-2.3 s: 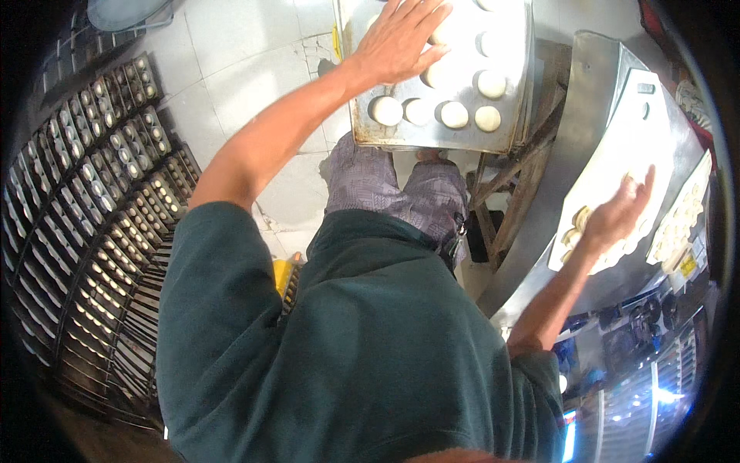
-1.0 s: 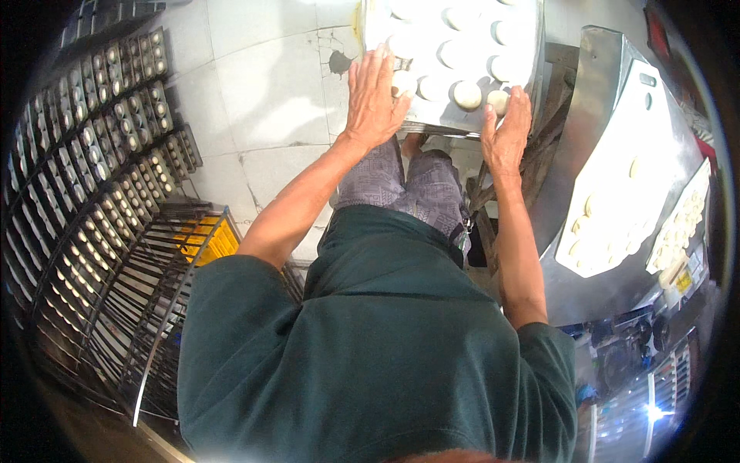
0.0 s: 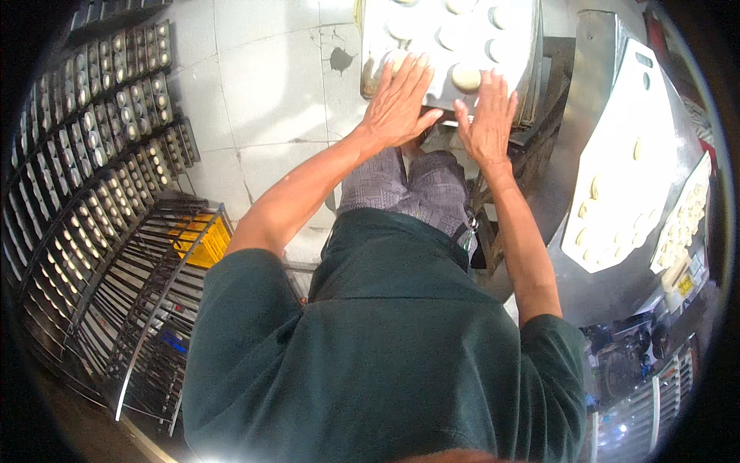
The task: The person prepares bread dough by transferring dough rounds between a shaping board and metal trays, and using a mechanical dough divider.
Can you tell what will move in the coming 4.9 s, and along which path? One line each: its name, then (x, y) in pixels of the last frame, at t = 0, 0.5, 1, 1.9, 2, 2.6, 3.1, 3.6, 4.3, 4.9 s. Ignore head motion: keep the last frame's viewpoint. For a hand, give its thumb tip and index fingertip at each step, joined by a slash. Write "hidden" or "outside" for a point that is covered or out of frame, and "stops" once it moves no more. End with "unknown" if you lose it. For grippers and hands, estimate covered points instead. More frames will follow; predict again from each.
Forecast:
metal baking tray with dough rounds: (449, 25) (449, 25) (459, 15) (414, 92) (407, 94) (241, 143) (142, 223) (110, 345) (85, 387) (76, 371)
left hand: (438, 110)/(427, 66) (450, 115)/(441, 70) (365, 62)/(357, 53) (305, 135)/(314, 136) (301, 140)/(310, 139) (247, 217)/(257, 217) (183, 268)/(194, 265) (148, 378)/(144, 366) (125, 417)/(120, 413) (102, 398)/(98, 388)
right hand: (456, 100)/(484, 72) (470, 101)/(499, 78) (511, 103)/(523, 99) (484, 144)/(470, 152) (480, 145)/(466, 152) (374, 150)/(385, 114) (155, 178)/(162, 168) (77, 303)/(73, 291) (64, 379)/(63, 378) (62, 373)/(60, 363)

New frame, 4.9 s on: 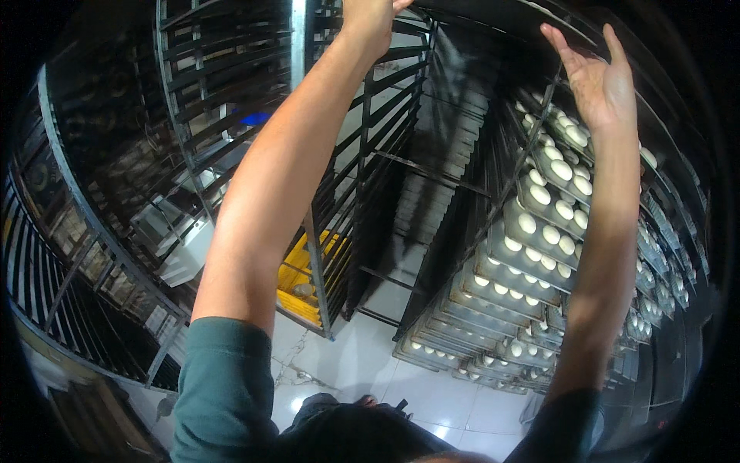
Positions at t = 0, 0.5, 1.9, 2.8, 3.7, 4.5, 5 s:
right hand: (601, 32)/(569, 34) (613, 221)/(590, 201) outside unknown

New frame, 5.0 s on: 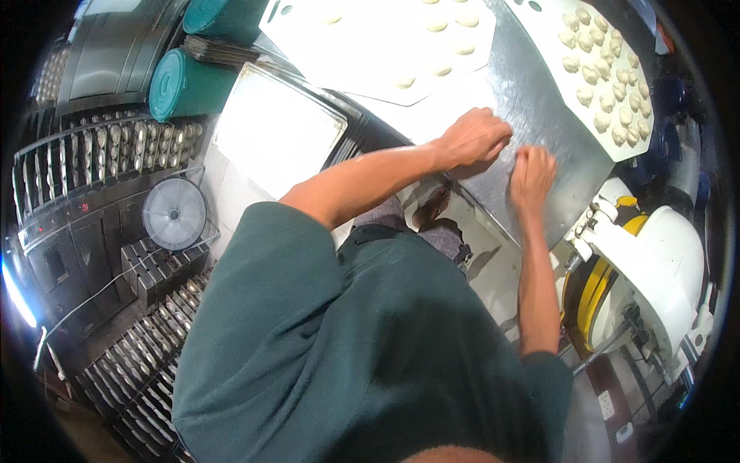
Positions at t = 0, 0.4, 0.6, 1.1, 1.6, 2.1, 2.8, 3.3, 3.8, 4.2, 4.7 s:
left hand: (498, 142)/(501, 136) (501, 131)/(506, 124) (486, 140)/(491, 132) (495, 134)/(497, 128) (496, 128)/(500, 123) (496, 124)/(501, 114) (494, 130)/(500, 121) (497, 142)/(507, 103) (496, 135)/(494, 100) (515, 115)/(518, 93) (488, 143)/(489, 123)
right hand: (519, 165)/(520, 159) (526, 151)/(528, 145) (518, 175)/(519, 169) (518, 147)/(518, 143) (523, 143)/(525, 137) (526, 140)/(528, 136) (514, 144)/(516, 140) (514, 151)/(529, 134) (529, 122)/(539, 119) (529, 120)/(538, 115) (530, 169)/(535, 160)

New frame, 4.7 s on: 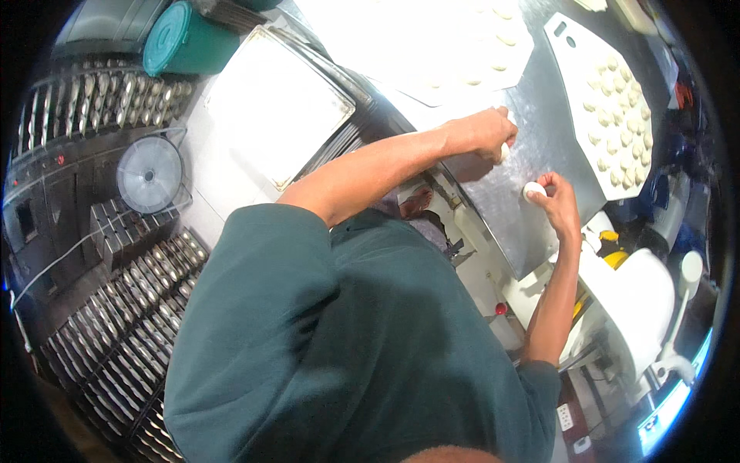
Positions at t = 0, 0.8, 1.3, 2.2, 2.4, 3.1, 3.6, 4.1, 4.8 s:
dough ball: (504, 148) (450, 49) stops
dough ball: (534, 191) (471, 78) stops
dough ball: hidden (495, 55) hidden hidden (544, 187) hidden hidden hidden hidden
left hand: (498, 158)/(501, 138) (443, 91)/(453, 70) (504, 160)/(504, 149) (490, 151)/(499, 141) (513, 142)/(520, 133) (530, 148)/(536, 139) (526, 142)/(533, 134) (513, 138)/(521, 131) (518, 147)/(524, 142)
right hand: (532, 190)/(537, 182) (492, 59)/(502, 48) (541, 199)/(546, 195) (528, 216)/(529, 210) (544, 188)/(546, 180) (541, 163)/(542, 155) (541, 161)/(544, 154) (539, 164)/(542, 157) (529, 166)/(531, 159)

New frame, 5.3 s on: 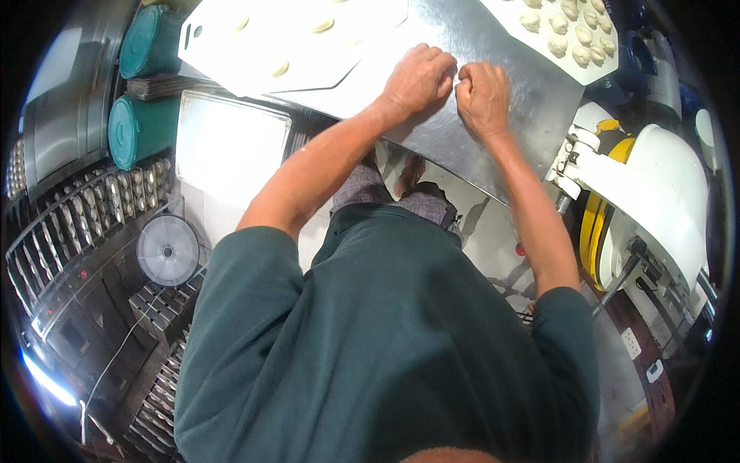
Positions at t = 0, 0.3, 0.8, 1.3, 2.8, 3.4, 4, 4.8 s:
dough ball: (355, 38) (355, 38) (355, 38) (355, 38) (355, 38) (253, 176) (258, 156) (255, 157)
dough ball: (279, 68) (279, 68) (279, 68) (279, 68) (270, 69) (254, 193) (248, 196) (248, 196)
dough ball: hidden hidden (409, 88) hidden hidden (252, 202) hidden hidden
dough ball: hidden hidden (483, 120) (484, 123) (394, 20) (249, 168) (260, 139) (257, 139)
left hand: (444, 80)/(447, 70) (410, 88)/(416, 73) (424, 73)/(413, 49) (454, 65)/(455, 40) (275, 78)/(270, 67) (255, 192)/(252, 190) (263, 159)/(255, 149) (278, 174)/(257, 159)
right hand: (468, 88)/(468, 82) (488, 112)/(487, 104) (485, 76)/(492, 72) (484, 78)/(490, 70) (369, 14)/(381, 6) (252, 175)/(255, 163) (266, 138)/(265, 125) (263, 168)/(249, 153)

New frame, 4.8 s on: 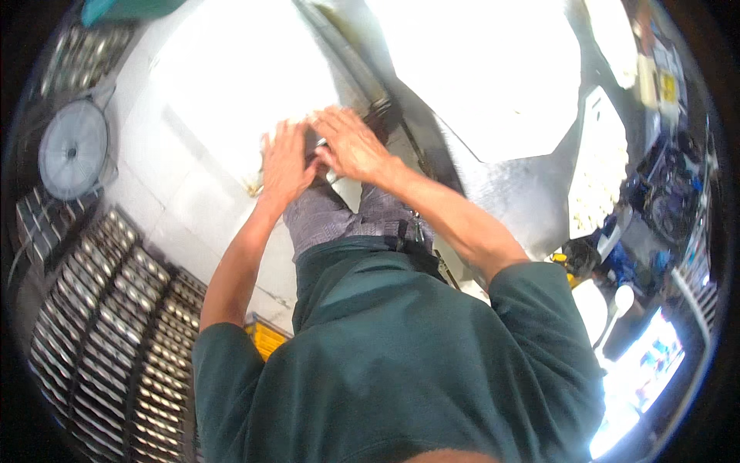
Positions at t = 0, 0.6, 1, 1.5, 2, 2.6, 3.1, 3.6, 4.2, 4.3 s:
dough ball: hidden (518, 112) (426, 5) (263, 93) (242, 125) (216, 98) stops
dough ball: hidden (541, 100) (546, 55) (558, 88) (233, 109) (198, 78) stops
dough ball: hidden (550, 66) (550, 66) (541, 56) (254, 92) (264, 78) (179, 57) (179, 51) stops
dough ball: (466, 3) (466, 3) outside (278, 80) (229, 138) (236, 127) stops
left hand: (312, 157)/(299, 123) (526, 126)/(531, 107) outside (279, 81)/(263, 76) (236, 121)/(219, 119) (203, 75)/(196, 70) (203, 102)/(184, 104) (208, 108)/(189, 102) (571, 36)/(555, 15) (572, 42)/(561, 21)
right hand: (319, 150)/(311, 119) (539, 94)/(550, 92) (554, 56)/(557, 49) (549, 60)/(553, 51) (235, 108)/(238, 89) (257, 82)/(260, 71) (177, 61)/(181, 49) (220, 82)/(219, 65) (558, 96)/(563, 97) (568, 97)/(570, 97)

